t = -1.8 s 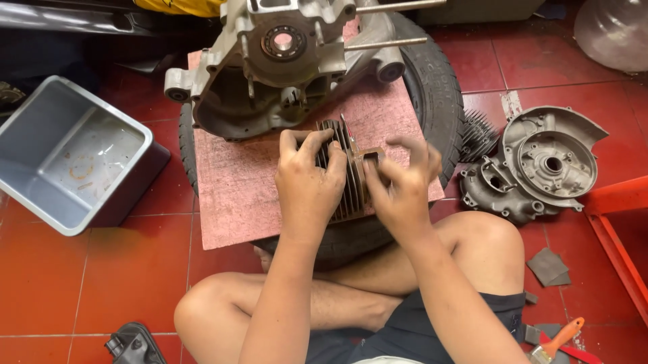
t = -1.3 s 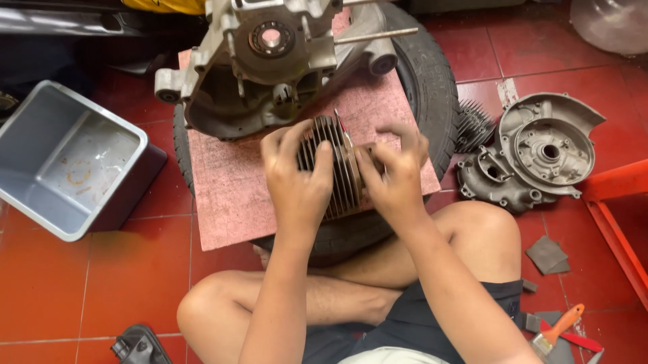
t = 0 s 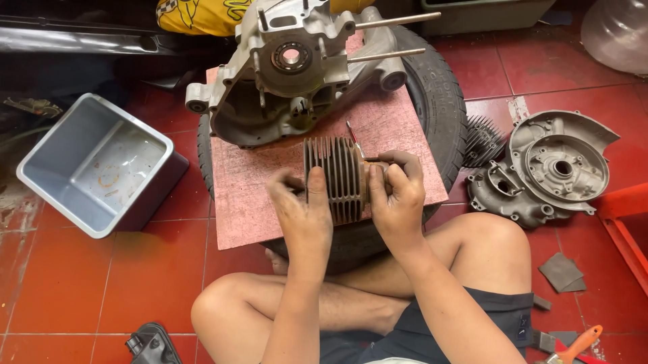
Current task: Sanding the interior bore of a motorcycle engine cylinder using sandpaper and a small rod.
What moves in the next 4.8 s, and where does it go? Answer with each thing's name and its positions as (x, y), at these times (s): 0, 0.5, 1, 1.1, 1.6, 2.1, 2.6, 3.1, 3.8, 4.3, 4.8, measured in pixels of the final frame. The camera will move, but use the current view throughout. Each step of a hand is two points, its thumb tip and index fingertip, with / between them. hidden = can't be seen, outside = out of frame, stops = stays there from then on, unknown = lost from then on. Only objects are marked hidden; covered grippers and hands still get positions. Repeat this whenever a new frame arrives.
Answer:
finned engine cylinder with rusty sleeve: (342, 180) (346, 185) (343, 181) (342, 180) (346, 179) (343, 177) (345, 179) (341, 179) (341, 180) (338, 204) (333, 207)
yellow-backed piece of sandpaper: (379, 168) (372, 172) (371, 169) (371, 171) (371, 157) (376, 168) (380, 151) (391, 183) (390, 176) (388, 186) (377, 199)
left hand: (321, 166)/(294, 168) (353, 154)/(340, 141) (340, 145)/(339, 140) (339, 145)/(338, 140) (342, 146)/(339, 141) (340, 145)/(339, 137) (337, 147)/(338, 141) (336, 149)/(338, 143) (339, 154)/(340, 143) (341, 222)/(333, 198) (341, 227)/(330, 203)
right hand: (371, 167)/(388, 199) (364, 170)/(375, 181) (364, 169)/(376, 184) (365, 173)/(378, 191) (361, 151)/(379, 168) (370, 173)/(382, 184) (374, 147)/(386, 163) (385, 175)/(398, 192) (389, 168)/(394, 184) (380, 180)/(387, 184) (372, 195)/(381, 201)

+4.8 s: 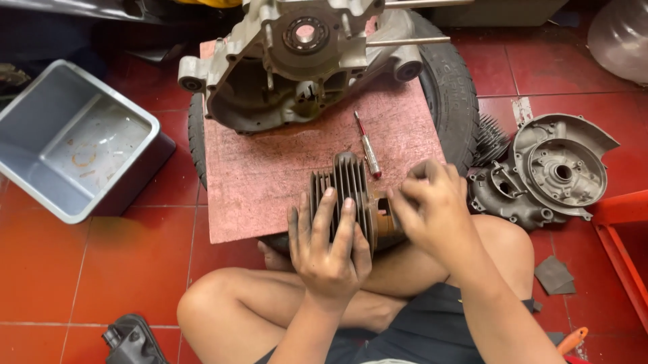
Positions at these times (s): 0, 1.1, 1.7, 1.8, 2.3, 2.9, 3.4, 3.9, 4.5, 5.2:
yellow-backed piece of sandpaper: (397, 200) (397, 214) (390, 197) (388, 189) (388, 201) (400, 222) (393, 200) (391, 204) (398, 221) (397, 222)
right hand: (391, 195)/(401, 202) (387, 197)/(407, 213) (383, 193)/(398, 208) (386, 187)/(399, 201) (382, 197)/(405, 220) (388, 219)/(412, 235) (386, 202)/(401, 209) (378, 198)/(395, 209) (392, 217)/(410, 228) (394, 225)/(408, 222)

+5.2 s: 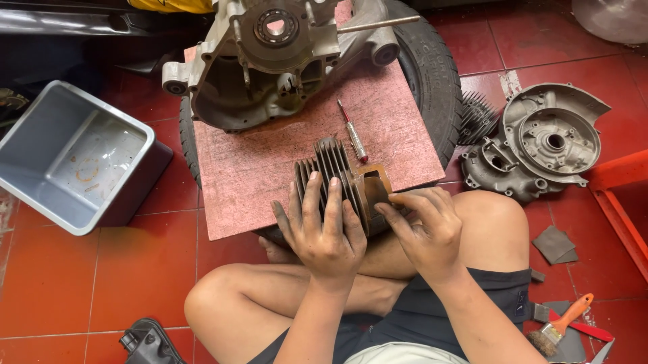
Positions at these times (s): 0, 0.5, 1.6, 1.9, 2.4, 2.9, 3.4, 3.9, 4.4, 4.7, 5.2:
yellow-backed piece of sandpaper: (381, 200) (396, 209) (383, 212) (385, 216) (380, 213) (386, 211) (390, 213) (384, 219) (375, 209) (378, 220) (377, 216)
left hand: (347, 201)/(339, 176) (369, 207)/(375, 186) (369, 216)/(374, 202) (377, 231)/(374, 202) (366, 208)/(365, 200) (369, 211)/(369, 200) (388, 226)/(377, 225) (373, 216)/(375, 224) (370, 214)/(372, 221) (377, 226)/(371, 208) (392, 234)/(376, 210)
right hand: (379, 204)/(392, 199) (401, 214)/(407, 216) (394, 228)/(389, 201) (397, 229)/(386, 216) (363, 252)/(382, 210) (372, 227)/(389, 204) (378, 238)/(389, 217) (377, 253)/(384, 214) (373, 240)/(383, 223) (374, 247)/(400, 231) (383, 236)/(399, 204)

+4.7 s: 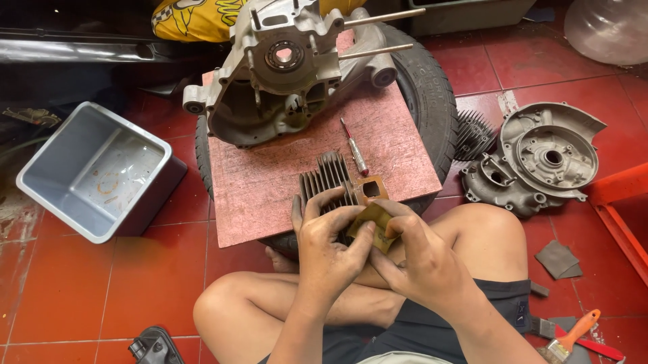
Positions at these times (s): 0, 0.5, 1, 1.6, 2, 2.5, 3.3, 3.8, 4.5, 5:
yellow-backed piece of sandpaper: (373, 224) (371, 220) (371, 227) (377, 235) (403, 207) (382, 202) (373, 191) (370, 199) (375, 193) (371, 188)
left hand: (371, 229)/(366, 213) (383, 235)/(371, 215) (373, 218)/(364, 226) (377, 221)/(369, 224) (351, 213)/(360, 200) (349, 196)/(351, 195) stops
right hand: (369, 249)/(392, 233) (378, 239)/(392, 209) (376, 245)/(378, 232) (373, 265)/(391, 209) (400, 222)/(420, 206) (376, 222)/(382, 205) (380, 235)/(363, 188) (379, 235)/(367, 184) (382, 231)/(362, 181) (369, 212)/(359, 190)

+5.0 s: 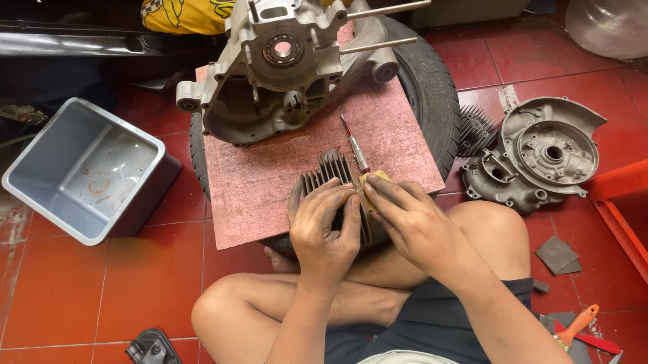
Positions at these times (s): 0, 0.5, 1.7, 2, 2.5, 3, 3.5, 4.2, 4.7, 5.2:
yellow-backed piece of sandpaper: (376, 188) (382, 195) (381, 189) (378, 178) (380, 177) (387, 201) (389, 221) (387, 215) (381, 186) (389, 220)
left hand: (358, 194)/(355, 195) (358, 190)/(352, 173) (348, 189)/(341, 169) stops
right hand: (373, 213)/(363, 191) (373, 220)/(364, 196) (370, 208)/(364, 183) (364, 186)/(354, 175) (378, 188)/(370, 173) (372, 222)/(369, 195) (378, 242)/(373, 218) (373, 235)/(370, 206) (372, 203)/(360, 176) (382, 238)/(373, 211)

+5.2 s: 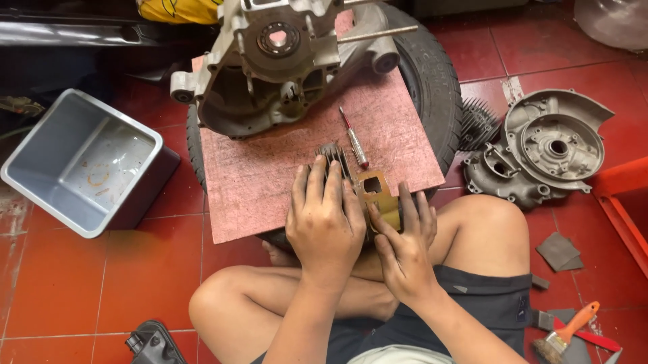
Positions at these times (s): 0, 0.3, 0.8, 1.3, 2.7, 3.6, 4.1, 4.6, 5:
yellow-backed piece of sandpaper: (385, 217) (375, 184) (376, 183) (374, 178) (377, 182) (381, 213) (377, 189) (381, 212) (382, 218)
right hand: (377, 235)/(368, 208) (368, 204)/(355, 179) (365, 199)/(358, 180) (364, 188)/(355, 173) (364, 199)/(357, 175) (374, 233)/(365, 206) (369, 211)/(360, 181) (370, 238)/(363, 208) (369, 242)/(365, 215)

